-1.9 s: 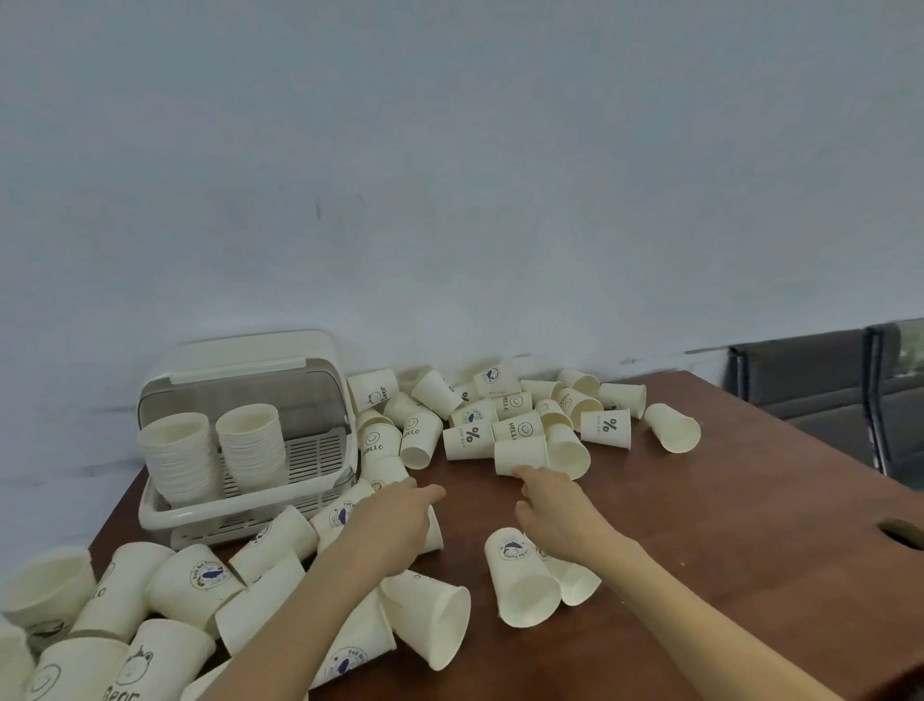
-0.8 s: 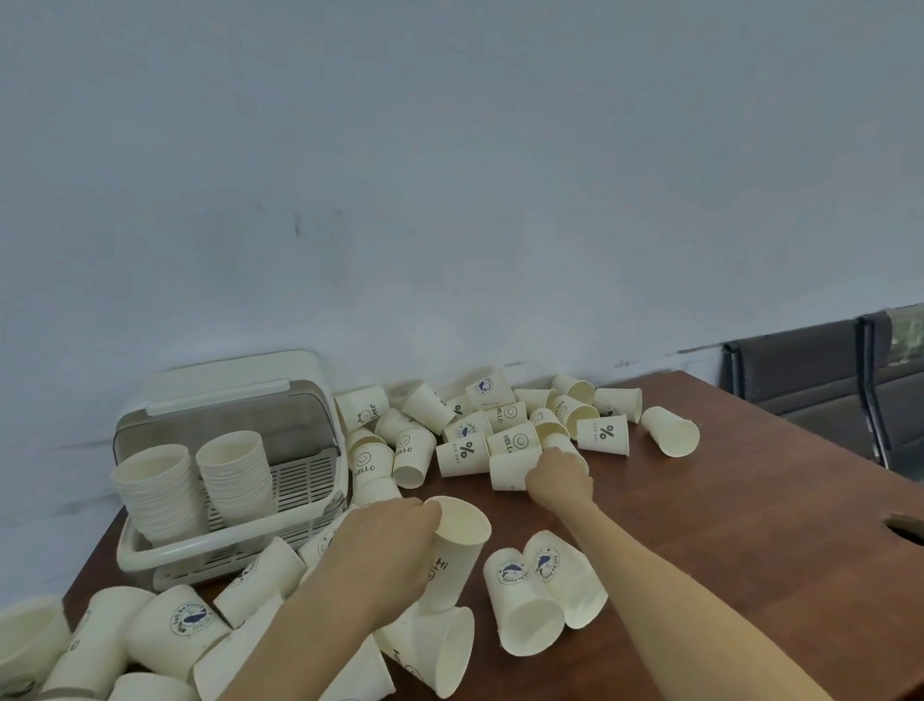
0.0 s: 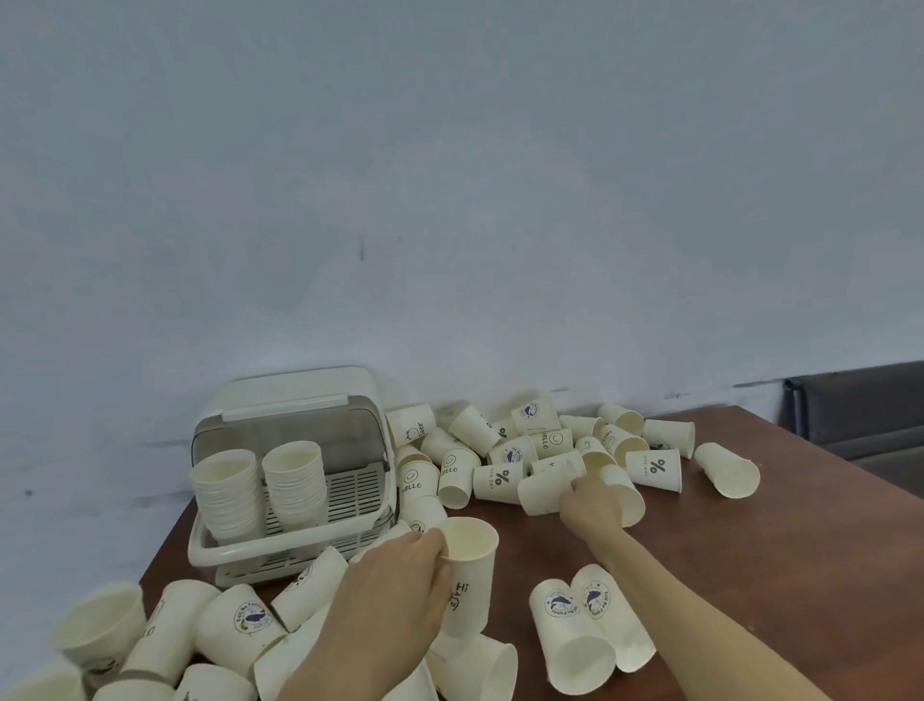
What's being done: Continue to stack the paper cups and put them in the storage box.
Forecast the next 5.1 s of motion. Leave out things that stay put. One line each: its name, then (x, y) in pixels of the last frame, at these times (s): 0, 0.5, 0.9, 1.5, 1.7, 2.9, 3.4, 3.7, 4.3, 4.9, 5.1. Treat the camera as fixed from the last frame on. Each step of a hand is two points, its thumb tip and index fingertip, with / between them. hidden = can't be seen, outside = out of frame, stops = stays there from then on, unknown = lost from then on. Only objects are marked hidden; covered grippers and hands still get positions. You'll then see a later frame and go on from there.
white paper cup with Hi print: (468, 574) (395, 569) (284, 574) (201, 589) (202, 578) (219, 468) hidden hidden hidden hidden hidden
white paper cup: (549, 489) (462, 479) (326, 453) (286, 444) (286, 446) (286, 459) hidden hidden hidden hidden hidden
tall stack of white paper cups: (230, 496) (230, 496) (230, 496) (230, 496) (230, 496) (230, 496) (229, 478) (230, 478) (249, 457) (269, 451) (271, 450)
tall stack of white paper cups: (296, 484) (296, 484) (296, 484) (296, 484) (296, 484) (296, 484) (298, 476) (291, 470) (308, 451) stops
left hand: (452, 549)/(449, 560) (375, 553)/(377, 566) (265, 559)/(270, 574) (180, 576)/(188, 589) (182, 561)/(190, 578) (200, 468)/(211, 481) (240, 489)/(191, 464) (246, 497)/(189, 458) (257, 478)/(218, 456) (268, 459)/(226, 429) (270, 458)/(233, 436)
right hand: (574, 504)/(568, 507) (492, 482)/(484, 495) (353, 453)/(343, 460) (303, 449)/(307, 454) (306, 452)/(306, 457) (310, 485)/(297, 458) (276, 510)/(319, 469) (258, 496)/(310, 463) (288, 466)/(322, 418) stops

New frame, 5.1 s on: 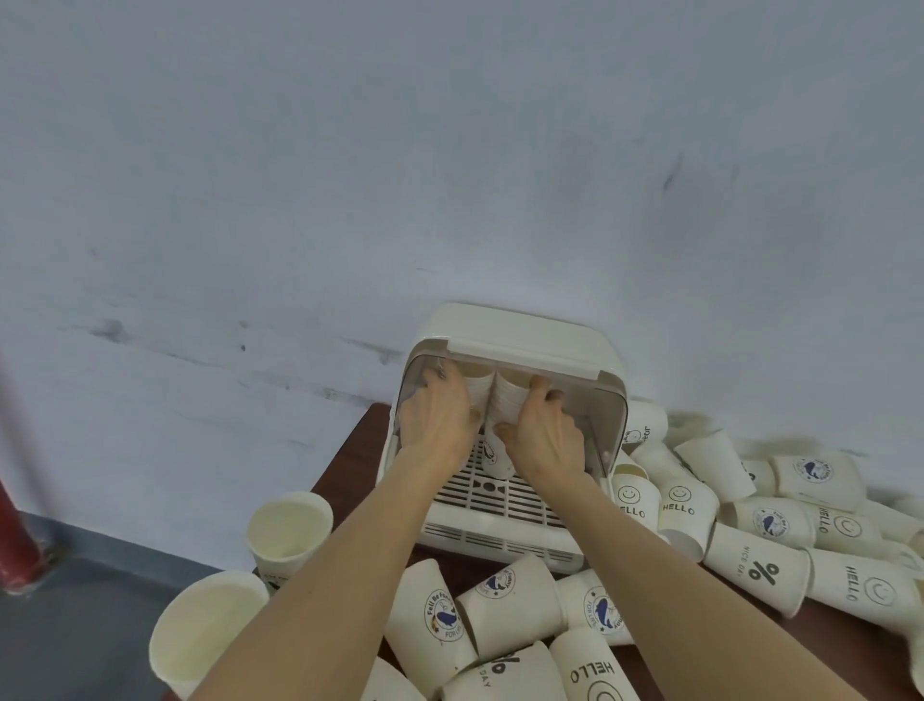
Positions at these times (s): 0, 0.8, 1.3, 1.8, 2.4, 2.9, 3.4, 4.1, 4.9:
left hand: (473, 408)/(441, 366) (478, 415)/(452, 364) (486, 437)/(460, 361) (610, 556)/(589, 449) outside/(830, 645) outside outside outside outside
right hand: (496, 426)/(538, 386) (513, 423)/(544, 383) (544, 464)/(574, 411) (654, 567)/(671, 499) outside outside outside outside outside

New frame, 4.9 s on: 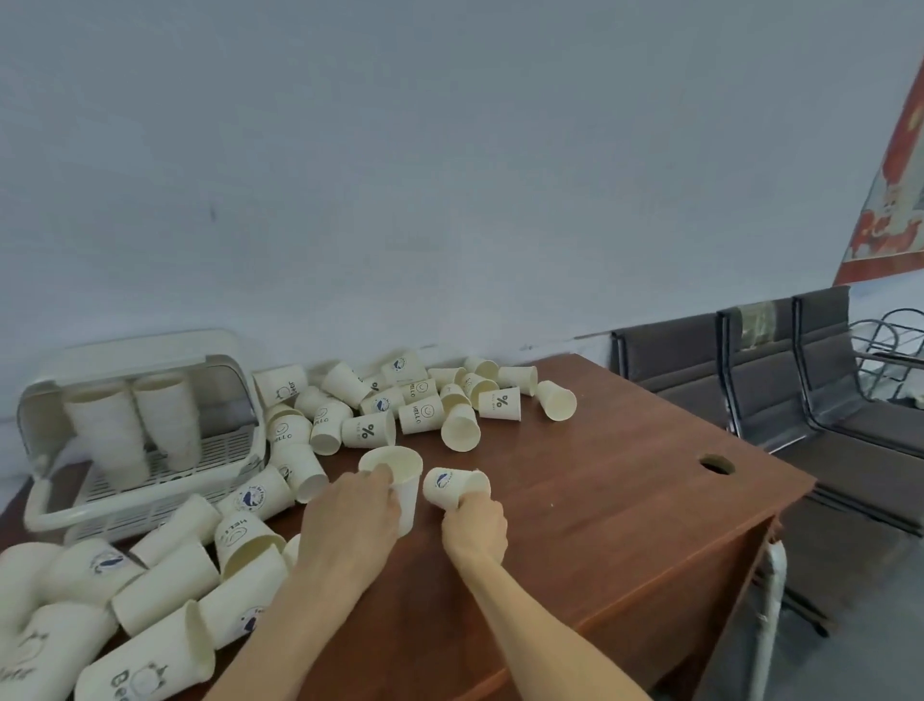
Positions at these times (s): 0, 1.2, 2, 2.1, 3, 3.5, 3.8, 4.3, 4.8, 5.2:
paper cup with blue logo: (394, 486) (134, 473) (97, 467) (102, 470) (108, 481) stops
paper cup with blue logo: (455, 489) (249, 434) (181, 450) (181, 453) (170, 464) stops
left hand: (390, 473)/(386, 481) (105, 474)/(109, 492) (63, 480)/(75, 485) (67, 482)/(80, 488) (71, 495)/(80, 491) (88, 489)/(90, 470) (176, 469)/(178, 432) (370, 449)/(375, 411) (453, 444)/(459, 421) (456, 445)/(460, 434)
right hand: (464, 511)/(471, 497) (252, 426)/(256, 443) (185, 454)/(185, 463) (186, 457)/(184, 465) (175, 462)/(174, 471) (189, 467)/(180, 447) (250, 463)/(240, 449) (424, 445)/(414, 423) (517, 444)/(509, 427) (516, 430)/(512, 423)

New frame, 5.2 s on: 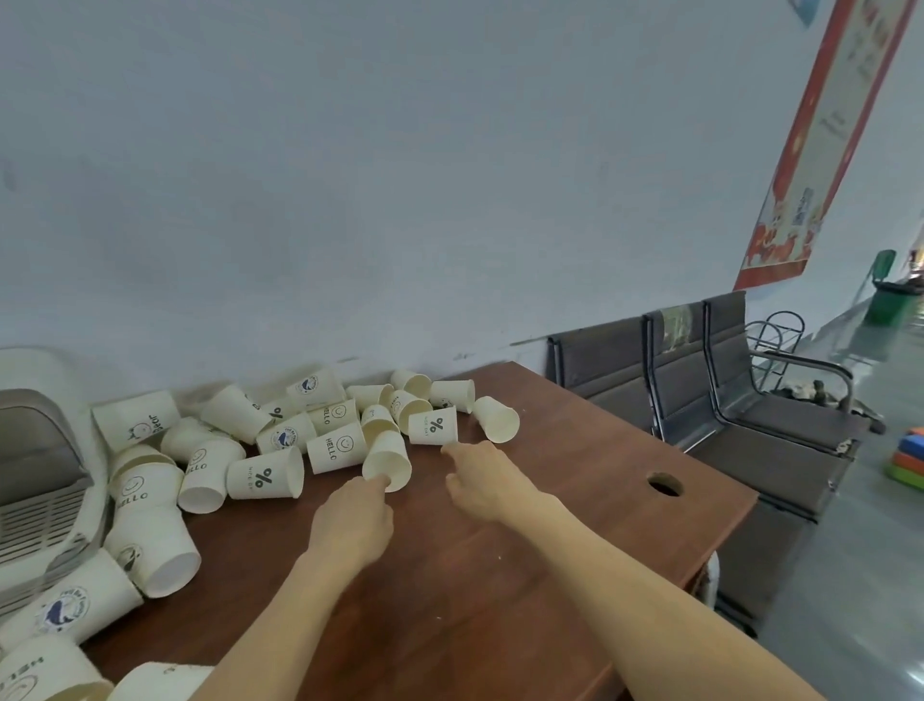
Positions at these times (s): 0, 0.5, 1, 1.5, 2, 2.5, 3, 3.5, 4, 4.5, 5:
white printed paper cup: (387, 461) (387, 461) (385, 461) (399, 460) (402, 452) (393, 443) (378, 449) (304, 475) outside outside outside
paper cup with blue logo: (497, 419) (497, 419) (497, 419) (496, 415) (489, 413) (481, 414) (488, 408) (423, 402) (186, 474) (4, 535) outside
left hand: (380, 496)/(386, 478) (375, 494)/(384, 474) (367, 497)/(371, 468) (374, 473)/(382, 460) (391, 445)/(390, 457) (378, 434)/(380, 445) (365, 439)/(368, 448) (278, 464)/(275, 488) outside outside outside
right hand: (458, 474)/(452, 461) (462, 468)/(456, 455) (479, 465)/(477, 462) (488, 433)/(486, 433) (483, 429)/(494, 424) (459, 432)/(474, 425) (484, 424)/(487, 419) (456, 413)/(453, 422) (212, 462)/(232, 475) (2, 538)/(4, 539) outside

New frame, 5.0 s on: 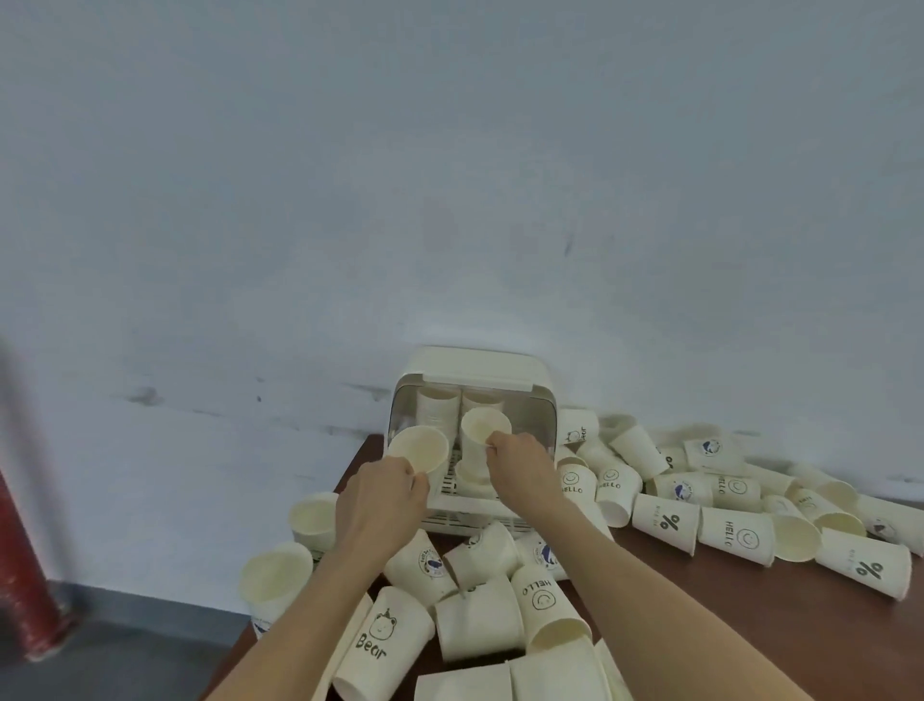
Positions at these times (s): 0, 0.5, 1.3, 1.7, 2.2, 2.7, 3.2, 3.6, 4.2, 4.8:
white printed paper cup: (420, 458) (425, 434) (422, 466) stops
paper cup with blue logo: (484, 439) (478, 468) stops
paper cup with HELLO smiley: (738, 533) (738, 533) (738, 533) (738, 533) (738, 533) (738, 533) (738, 533) (726, 516) (731, 520) (759, 496)
paper cup with percent sign: (865, 562) (865, 562) (865, 562) (865, 562) (865, 562) (865, 562) (865, 562) (855, 554) (855, 555) (853, 535)
paper cup with HELLO smiley: hidden hidden hidden hidden hidden hidden hidden hidden (631, 567) (660, 553)
left hand: (417, 467)/(409, 494) (413, 436)/(414, 447) (416, 466)/(420, 473) (465, 462)/(466, 443) (673, 501)/(673, 474) (829, 559)/(837, 534) (778, 546)/(797, 536) (762, 544)/(775, 541) (761, 537)/(772, 542) (763, 508)/(772, 500)
right hand: (498, 445)/(499, 457) (496, 483)/(488, 484) (493, 492)/(487, 476) (537, 484)/(525, 456) (752, 522)/(745, 490) (914, 595)/(910, 582) (922, 597)/outside (909, 578)/(917, 578) (883, 572)/(897, 575) (884, 553)/(870, 551)

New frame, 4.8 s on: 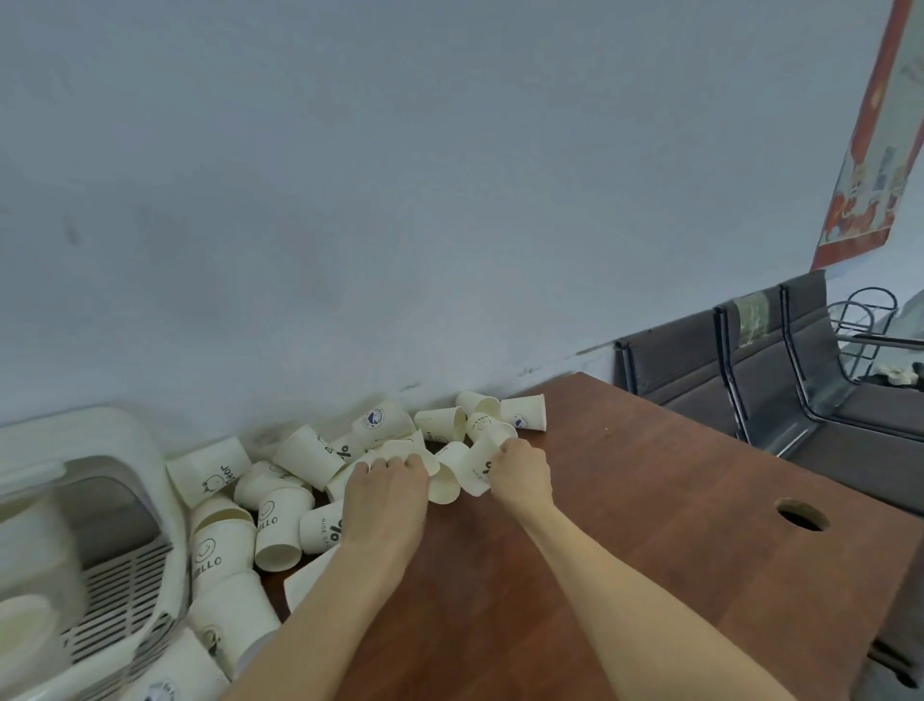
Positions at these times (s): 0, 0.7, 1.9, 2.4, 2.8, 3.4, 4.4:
paper cup with HELLO smiley: (400, 465) (206, 578) outside outside outside outside outside
paper cup with percent sign: (489, 451) (339, 507) outside outside outside outside outside
left hand: (402, 479)/(410, 464) (179, 567)/(176, 587) outside outside outside outside outside
right hand: (506, 460)/(501, 460) (360, 491)/(352, 499) outside (31, 661)/(13, 659) outside/(29, 693) (44, 675)/(6, 606) outside

